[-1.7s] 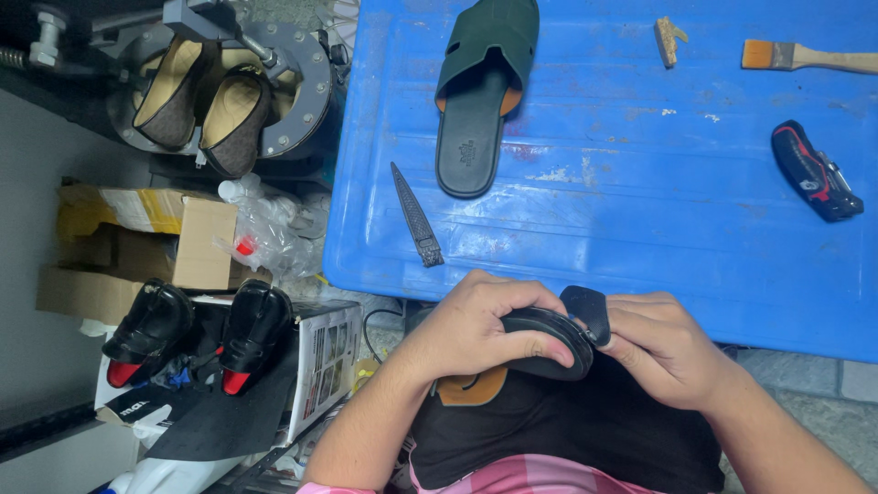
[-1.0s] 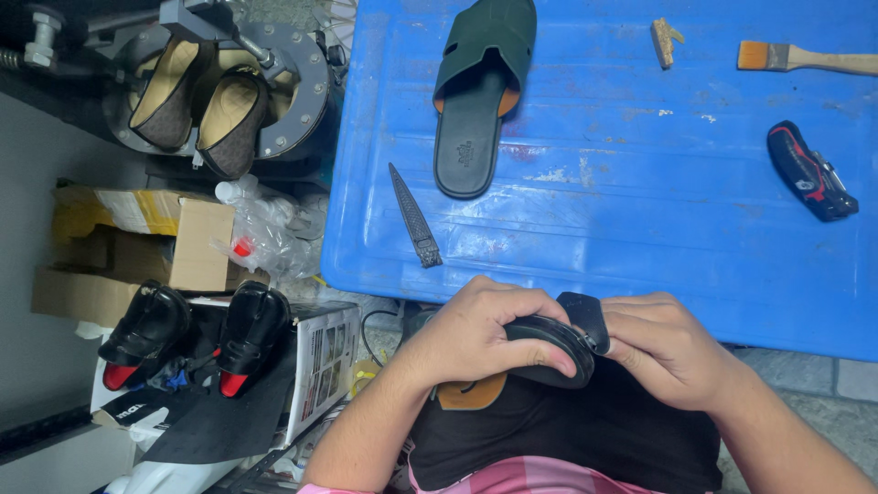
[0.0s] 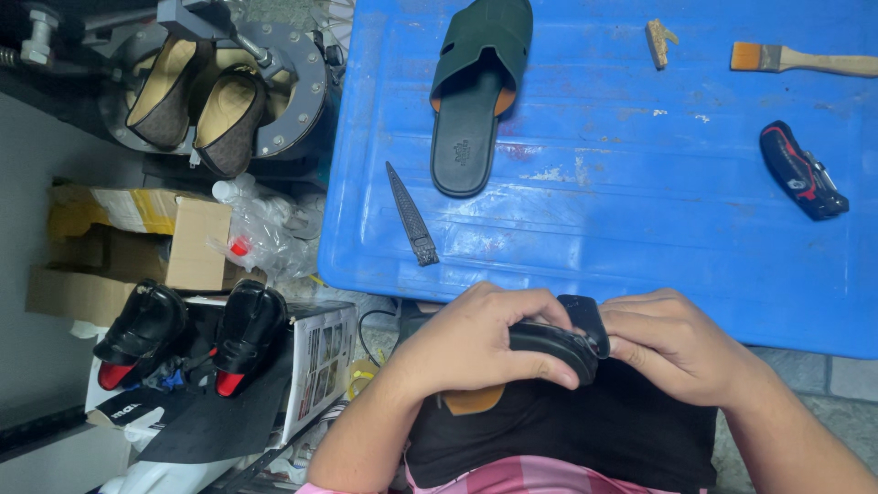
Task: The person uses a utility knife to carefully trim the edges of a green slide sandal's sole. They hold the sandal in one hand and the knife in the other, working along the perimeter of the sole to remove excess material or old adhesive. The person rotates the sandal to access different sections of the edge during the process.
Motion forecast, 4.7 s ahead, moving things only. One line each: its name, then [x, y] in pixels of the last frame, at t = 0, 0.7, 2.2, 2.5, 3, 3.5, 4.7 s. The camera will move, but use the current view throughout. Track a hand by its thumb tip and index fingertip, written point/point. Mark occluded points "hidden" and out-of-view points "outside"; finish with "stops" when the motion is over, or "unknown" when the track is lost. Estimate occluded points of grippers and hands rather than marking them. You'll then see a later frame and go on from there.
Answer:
green slide sandal: [519, 358] [515, 366] [498, 351] [499, 348] [538, 341] [593, 223] [605, 216]
slim gray and red utility knife: [595, 342] [602, 360] [706, 347] [752, 358] [659, 356] [749, 320] [721, 336]
left hand: [567, 382]/[558, 333] [552, 381]/[542, 346] [536, 349]/[520, 317] [540, 344]/[523, 309] [587, 377]/[557, 332] [644, 368]/[607, 336] [654, 264]/[645, 251]
right hand: [605, 349]/[579, 331] [604, 362]/[581, 349] [689, 372]/[669, 341] [667, 379]/[659, 355] [605, 373]/[586, 326] [722, 287]/[715, 278] [710, 341]/[720, 285]

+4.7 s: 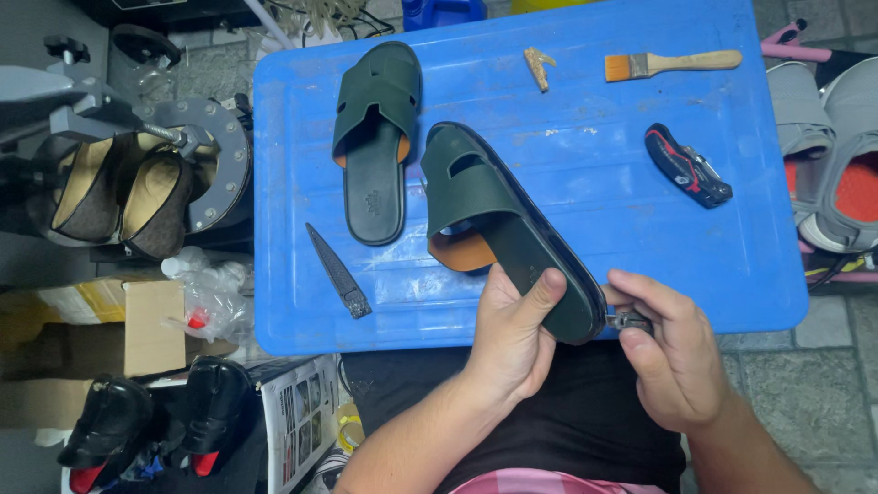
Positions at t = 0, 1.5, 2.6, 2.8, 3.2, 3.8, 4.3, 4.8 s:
green slide sandal: [505, 231] [476, 232] [471, 231] [473, 232] [474, 231] [471, 236] [470, 236] [465, 244]
slim gray and red utility knife: [634, 322] [609, 326] [610, 317] [611, 319] [611, 319] [612, 320] [610, 327] [608, 327]
left hand: [551, 270]/[552, 255] [541, 285]/[528, 255] [537, 281]/[530, 254] [540, 285]/[530, 255] [537, 281]/[527, 252] [538, 288]/[524, 256] [541, 293]/[524, 258] [537, 299]/[524, 268]
right hand: [627, 329]/[624, 274] [604, 328]/[592, 297] [604, 321]/[594, 292] [605, 320]/[598, 293] [604, 321]/[595, 292] [607, 322]/[597, 296] [608, 327]/[595, 298] [603, 325]/[591, 300]

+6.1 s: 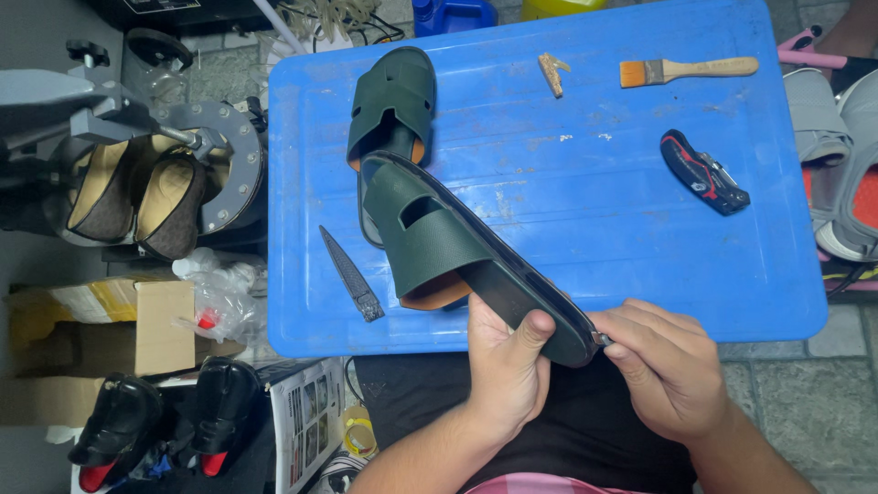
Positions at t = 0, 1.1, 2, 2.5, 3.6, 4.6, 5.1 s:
green slide sandal: [469, 258] [482, 252] [483, 248] [510, 239] [609, 303] [495, 284] [534, 315]
slim gray and red utility knife: [608, 340] [605, 350] [598, 343] [612, 315] hidden [681, 238] [681, 238]
left hand: [540, 316]/[526, 284] [545, 331]/[530, 280] [546, 333]/[537, 286] [541, 329]/[539, 281] [570, 330]/[500, 218] [389, 277]/[368, 233] [446, 328]/[453, 296]
right hand: [601, 342]/[590, 313] [598, 353]/[593, 330] [594, 346]/[588, 325] [577, 355]/[584, 290] [605, 277]/[582, 260] [614, 284]/[592, 258] [627, 299]/[632, 272]

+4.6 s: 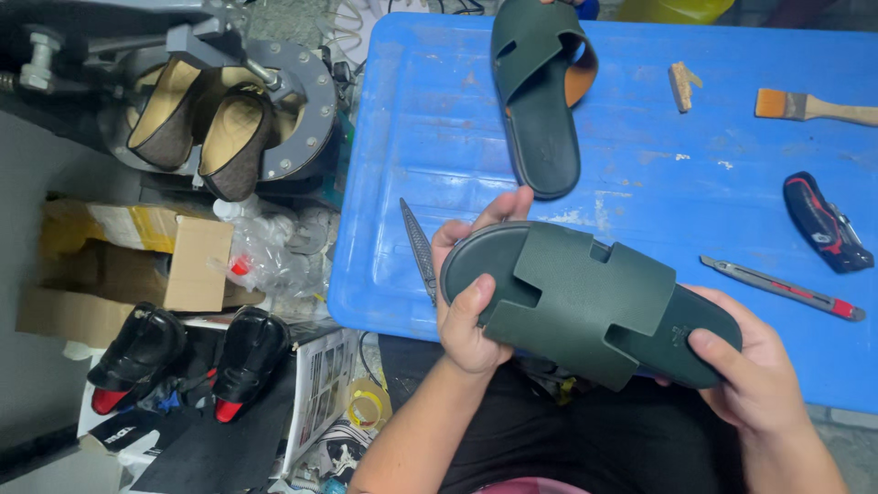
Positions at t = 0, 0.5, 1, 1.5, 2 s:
green slide sandal: [587, 302] [620, 343] [622, 350] [633, 353] [692, 350]
left hand: [496, 276]/[476, 222] [525, 336]/[541, 305] [517, 361]/[561, 335] [528, 364]/[559, 343] outside/[688, 356]
right hand: [707, 328]/[682, 292] [722, 347]/[737, 321] [711, 369]/[730, 337] [723, 363]/[757, 321] [773, 342]/[662, 272]

